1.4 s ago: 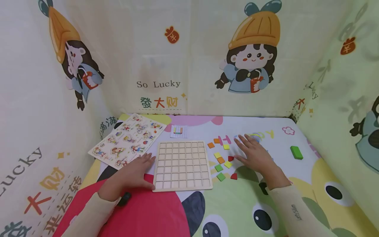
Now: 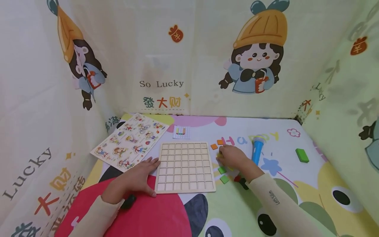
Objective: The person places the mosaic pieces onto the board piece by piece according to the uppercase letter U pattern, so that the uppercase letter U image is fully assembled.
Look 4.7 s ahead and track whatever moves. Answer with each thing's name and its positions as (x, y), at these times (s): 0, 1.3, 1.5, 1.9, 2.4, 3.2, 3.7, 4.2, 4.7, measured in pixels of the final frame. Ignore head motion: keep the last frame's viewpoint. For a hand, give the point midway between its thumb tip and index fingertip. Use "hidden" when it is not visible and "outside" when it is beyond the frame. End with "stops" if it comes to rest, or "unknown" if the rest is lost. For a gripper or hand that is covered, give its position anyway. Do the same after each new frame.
yellow square tile: (220, 155) (201, 151) (195, 150) (188, 150) (180, 150) (172, 150) stops
right hand: (219, 159) (199, 153) (194, 153) (186, 152) (178, 153) (170, 152) (169, 153) (169, 153) (173, 153)

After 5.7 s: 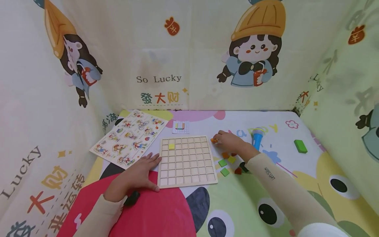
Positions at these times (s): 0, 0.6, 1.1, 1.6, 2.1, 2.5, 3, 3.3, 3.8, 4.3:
yellow square tile: (229, 141) (229, 141) (229, 141) (229, 141) (225, 140) (212, 142) (196, 143) (190, 144) (183, 148) (174, 151)
right hand: (214, 144) (229, 144) (228, 145) (228, 145) (224, 143) (210, 145) (194, 146) (188, 147) (181, 150) (172, 153)

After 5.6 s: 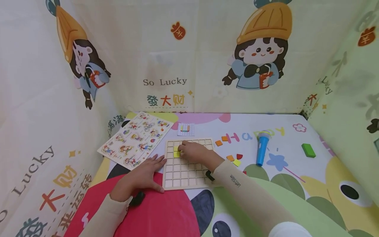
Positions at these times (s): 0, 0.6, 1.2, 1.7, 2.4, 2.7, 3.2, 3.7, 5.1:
yellow square tile: (237, 163) (237, 163) (237, 163) (237, 162) (233, 162) (224, 161) (206, 160) (193, 161) (177, 160)
right hand: (179, 156) (208, 157) (227, 159) (234, 165) (232, 165) (224, 164) (204, 164) (191, 165) (176, 163)

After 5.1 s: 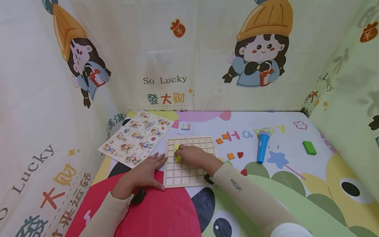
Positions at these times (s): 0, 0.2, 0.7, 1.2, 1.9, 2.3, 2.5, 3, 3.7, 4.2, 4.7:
right hand: (176, 161) (176, 162) (176, 162) (176, 162) (193, 161) (209, 158) (216, 157) (233, 155) (240, 157) stops

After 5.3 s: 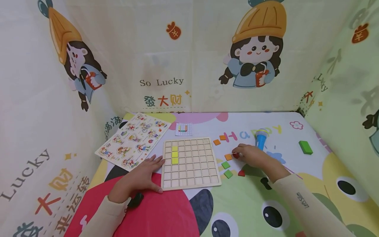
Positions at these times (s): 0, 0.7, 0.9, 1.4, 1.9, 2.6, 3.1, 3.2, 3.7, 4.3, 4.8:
red quarter-circle tile: (236, 155) (225, 157) (220, 158) (207, 158) (196, 161) (182, 165) (176, 165) stops
right hand: (236, 158) (223, 161) (218, 161) (206, 164) (194, 166) (180, 170) (174, 170) (173, 170) (172, 170) (172, 171) (176, 169)

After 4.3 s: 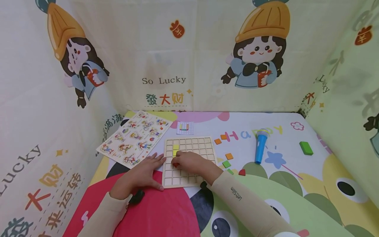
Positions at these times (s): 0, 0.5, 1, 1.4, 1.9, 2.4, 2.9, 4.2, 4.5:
green square tile: (227, 164) (227, 164) (227, 164) (227, 164) (227, 164) (227, 164) (226, 164) (208, 161) (203, 162)
right hand: (173, 169) (177, 168) (194, 165) (209, 162) (218, 163) (224, 165) (226, 166) (206, 165) (201, 166)

